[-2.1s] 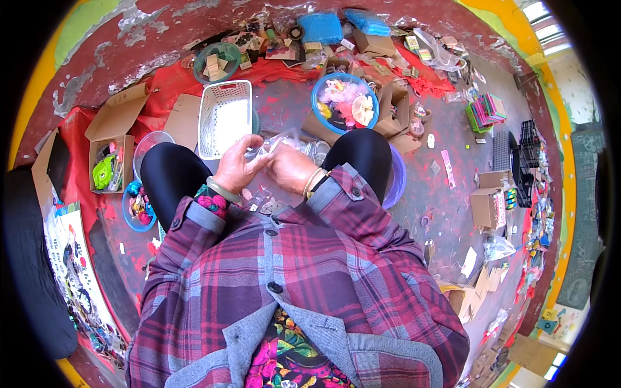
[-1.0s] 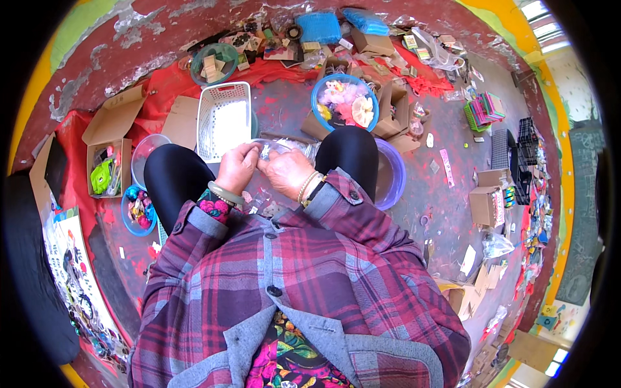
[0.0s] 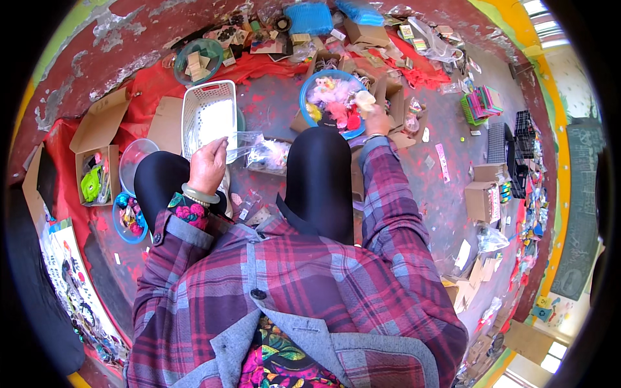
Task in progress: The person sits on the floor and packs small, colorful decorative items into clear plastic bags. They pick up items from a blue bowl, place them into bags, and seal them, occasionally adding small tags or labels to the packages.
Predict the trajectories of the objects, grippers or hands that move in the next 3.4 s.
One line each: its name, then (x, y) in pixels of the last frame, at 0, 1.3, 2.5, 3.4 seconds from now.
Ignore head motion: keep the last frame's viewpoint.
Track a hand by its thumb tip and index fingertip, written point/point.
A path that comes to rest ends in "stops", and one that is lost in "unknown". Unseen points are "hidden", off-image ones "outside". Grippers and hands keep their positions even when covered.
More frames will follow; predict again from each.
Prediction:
clear plastic bag: (241, 145) (255, 162) (250, 170) (259, 172)
cream fabric flower: (365, 101) (249, 151) (241, 159) (259, 162)
left hand: (223, 143)/(225, 138) (237, 153)/(243, 151) (241, 155)/(246, 157) (248, 161)/(257, 155)
right hand: (366, 113)/(371, 105) (264, 154)/(259, 146) (251, 164)/(235, 148) (273, 163)/(271, 159)

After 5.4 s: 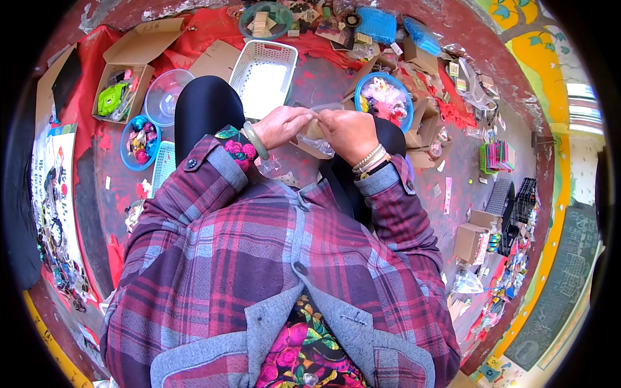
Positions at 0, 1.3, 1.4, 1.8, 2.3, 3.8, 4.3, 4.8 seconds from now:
clear plastic bag: (312, 131) (309, 133) (309, 133) (310, 131) (310, 133) (314, 104) (302, 90) (288, 82)
cream fabric flower: (312, 129) (308, 138) (308, 137) (308, 140) (307, 144) (310, 119) (306, 105) (286, 101)
left hand: (310, 115)/(316, 120) (308, 115)/(314, 118) (308, 115)/(314, 118) (311, 119)/(319, 125) (309, 112)/(316, 123) (311, 107)/(311, 94) (302, 102)/(306, 95) (278, 77)/(283, 71)
right hand: (326, 122)/(325, 121) (324, 137)/(314, 125) (324, 138)/(314, 126) (323, 152)/(320, 147) (328, 143)/(318, 133) (326, 104)/(322, 101) (316, 109)/(314, 103) (321, 102)/(327, 91)

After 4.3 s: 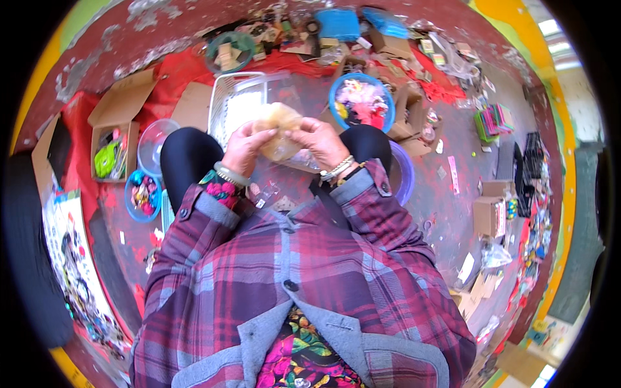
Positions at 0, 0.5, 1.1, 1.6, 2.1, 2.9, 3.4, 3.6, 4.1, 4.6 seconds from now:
clear plastic bag: (270, 118) (255, 114) (261, 116) (261, 118) (257, 118) (259, 118) (259, 118) (258, 119) (277, 129) (281, 146)
cream fabric flower: (278, 132) (258, 132) (264, 134) (265, 136) (264, 136) (266, 136) (266, 136) (265, 137) (275, 142) (280, 155)
orange cartoon tiger ornament: hidden (360, 117) (360, 117) (360, 117) (360, 117) (361, 114) (377, 105) (378, 103) (364, 85) (282, 108)
left hand: (272, 131)/(276, 121) (244, 112)/(248, 104) (249, 115)/(253, 107) (251, 117)/(255, 110) (250, 118)/(254, 110) (251, 117)/(257, 110) (250, 117)/(255, 110) (250, 117)/(255, 110) (271, 132)/(274, 118) (284, 152)/(288, 127)
right hand: (287, 133)/(286, 128) (289, 126)/(293, 113) (378, 126)/(382, 124) (374, 114)/(373, 114) (397, 119)/(395, 115) (361, 125)/(362, 121) (373, 112)/(372, 109) (379, 110)/(375, 105) (379, 92)/(377, 81) (325, 99)/(320, 87)

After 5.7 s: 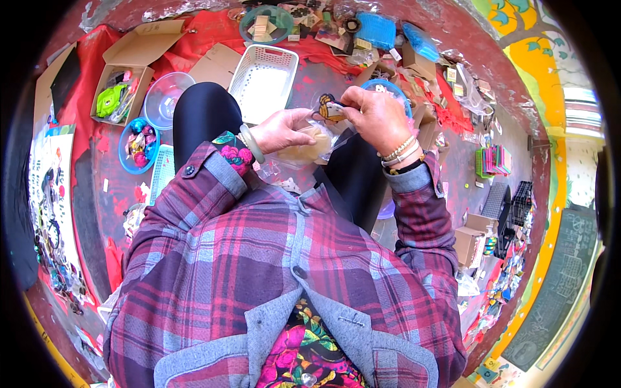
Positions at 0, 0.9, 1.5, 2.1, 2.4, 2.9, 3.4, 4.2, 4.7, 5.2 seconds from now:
cream fabric flower: (306, 145) (303, 151) (300, 156) (300, 147) (302, 141) stops
orange cartoon tiger ornament: (330, 110) (329, 124) (322, 127) (318, 114) (315, 105) (317, 106) (317, 110) (315, 109) (319, 111) (323, 111)
left hand: (312, 144)/(323, 123) (313, 143)/(322, 120) (312, 145)/(324, 128) (308, 113)/(316, 113) (301, 103)/(312, 103) (303, 105)/(309, 96) (302, 98)/(307, 99) (303, 92)/(308, 98) (305, 92)/(317, 95) (300, 89)/(312, 91)
right hand: (347, 109)/(346, 102) (343, 125)/(340, 118) (334, 127)/(330, 122) (348, 93)/(346, 89) (341, 104)/(331, 94) (334, 105)/(327, 97) (341, 100)/(334, 96) (335, 108)/(334, 106) (334, 111)/(334, 109) (345, 100)/(338, 102)

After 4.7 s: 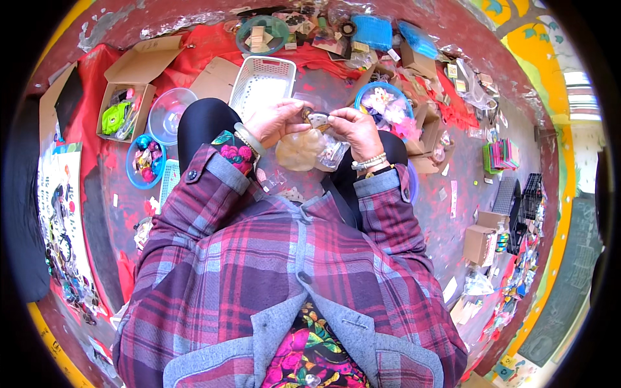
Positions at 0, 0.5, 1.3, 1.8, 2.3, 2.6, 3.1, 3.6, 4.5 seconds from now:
clear plastic bag: (302, 142) (305, 141) (301, 141) (306, 138) (309, 139) (309, 139) (299, 120) stops
cream fabric flower: (300, 149) (303, 151) (299, 148) hidden hidden hidden (298, 129) stops
orange cartoon tiger ornament: (316, 120) (320, 119) (313, 116) hidden hidden hidden (307, 96) stops
thin white adhesive backing strip: hidden hidden hidden hidden hidden hidden (373, 76) (353, 81) (353, 68)
left hand: (300, 103)/(312, 104) (295, 99)/(308, 101) (296, 102)/(312, 101) (310, 124)/(319, 117) (311, 125)/(321, 120) (312, 121)/(322, 120) (273, 87)/(291, 84) (268, 85)/(285, 81) (269, 86)/(286, 83)
right hand: (331, 119)/(330, 117) (340, 107)/(335, 110) (321, 113)/(321, 101) (314, 122)/(317, 118) (322, 121)/(325, 118) (330, 115)/(332, 114) (405, 69)/(403, 70) (354, 70)/(356, 73) (343, 74)/(363, 56)

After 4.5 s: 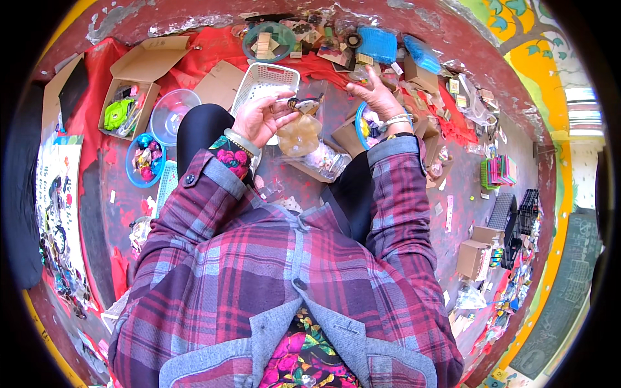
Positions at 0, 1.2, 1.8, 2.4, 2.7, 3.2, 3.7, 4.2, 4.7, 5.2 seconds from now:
clear plastic bag: (300, 128) (301, 132) (326, 184) (328, 187) (326, 186) (323, 186) (320, 185) (320, 182) (326, 183) (326, 186)
cream fabric flower: (299, 135) (299, 140) (323, 194) (326, 195) (325, 193) (321, 190) (317, 192) (318, 189) (323, 192) (324, 196)
orange cartoon tiger ornament: (306, 105) (302, 108) (339, 158) (341, 161) (340, 157) (338, 166) (335, 159) (333, 154) (340, 158) (340, 157)
thin white adhesive backing strip: (357, 81) (417, 251) hidden hidden hidden hidden hidden hidden hidden hidden
left hand: (273, 95)/(290, 93) (276, 96)/(291, 93) (296, 133)/(323, 129) (322, 151)/(330, 141) (321, 144)/(330, 138) (322, 143)/(334, 145) (316, 137)/(326, 139) (308, 131)/(323, 134) (317, 142)/(328, 130) (312, 139)/(326, 130)
right hand: (347, 87)/(367, 70) (416, 256)/(410, 258) (360, 166)/(358, 143) (361, 160)/(356, 154) (364, 154)/(354, 150) (366, 159)/(356, 153) (361, 154)/(356, 142) (361, 153)/(357, 139) (367, 153)/(360, 144) (372, 155)/(368, 151)

